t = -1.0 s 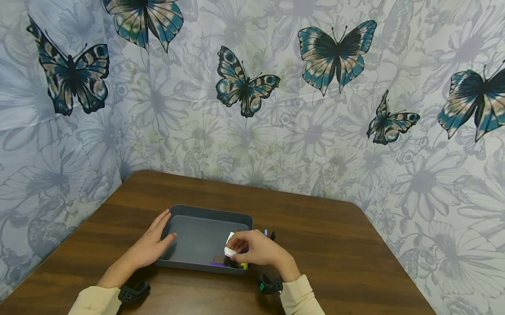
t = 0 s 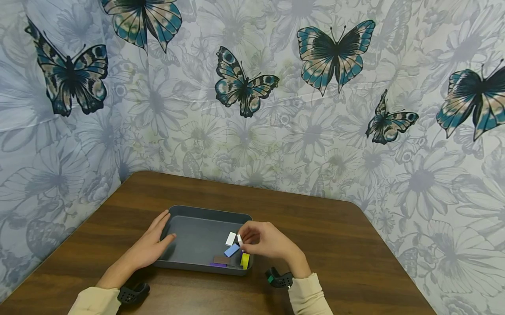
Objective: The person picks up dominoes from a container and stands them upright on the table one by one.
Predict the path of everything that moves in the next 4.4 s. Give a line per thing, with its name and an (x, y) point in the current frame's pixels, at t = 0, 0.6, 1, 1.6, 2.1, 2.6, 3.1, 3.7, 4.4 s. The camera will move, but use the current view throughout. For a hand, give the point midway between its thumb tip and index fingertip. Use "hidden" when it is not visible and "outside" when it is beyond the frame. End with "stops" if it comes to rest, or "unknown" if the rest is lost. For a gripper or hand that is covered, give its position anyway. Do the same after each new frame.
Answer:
white domino: (240, 240) (250, 233) (255, 230) (264, 226) (269, 226) (274, 226) (280, 227) (283, 231) (281, 235)
right hand: (239, 247) (249, 239) (252, 233) (261, 229) (267, 229) (272, 229) (278, 229) (282, 234) (279, 238)

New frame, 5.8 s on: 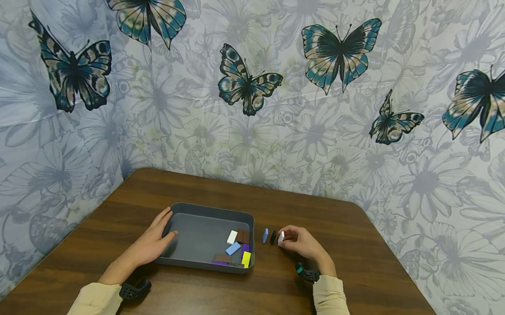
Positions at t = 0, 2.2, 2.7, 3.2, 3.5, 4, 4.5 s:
right hand: (279, 241) (259, 229) (248, 235) (241, 241) (237, 244) (231, 248) (228, 251)

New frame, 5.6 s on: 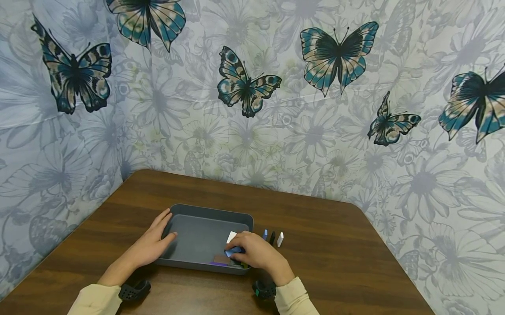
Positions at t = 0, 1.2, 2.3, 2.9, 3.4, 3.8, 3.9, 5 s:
light blue domino: (233, 251) (230, 251) (233, 246) (239, 240) (245, 235) (250, 231) (251, 230) (272, 222)
right hand: (226, 256) (226, 253) (231, 249) (237, 243) (244, 238) (248, 235) (250, 234) (271, 225)

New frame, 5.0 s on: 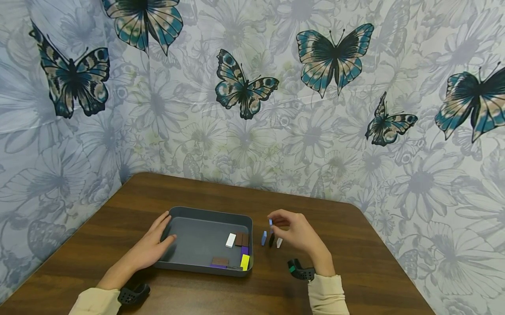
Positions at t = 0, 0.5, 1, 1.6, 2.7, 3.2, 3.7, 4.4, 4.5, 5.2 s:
light blue domino: (271, 223) (280, 223) (286, 225) (289, 230) (287, 241) stops
right hand: (269, 226) (278, 226) (285, 226) (289, 230) (288, 241) (287, 243) (286, 244) (285, 237) (286, 236) (283, 227)

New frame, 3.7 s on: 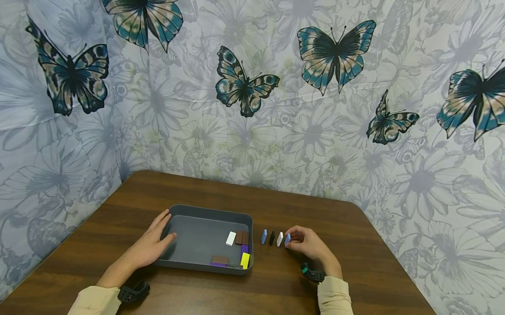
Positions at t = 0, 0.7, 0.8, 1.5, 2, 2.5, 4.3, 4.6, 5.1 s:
right hand: (286, 243) (286, 236) (286, 234) (284, 226) (281, 224) (278, 222) (245, 236) (238, 242) (228, 248)

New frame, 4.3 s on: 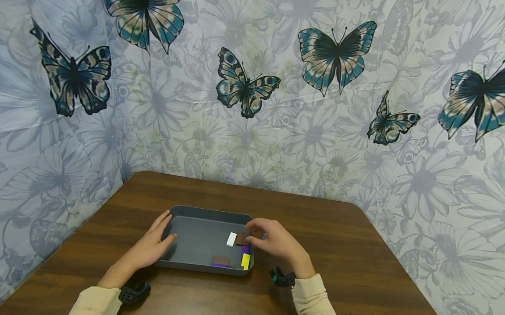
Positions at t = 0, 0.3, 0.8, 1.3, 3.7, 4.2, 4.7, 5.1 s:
right hand: (246, 236) (239, 242) (228, 249) (220, 255) stops

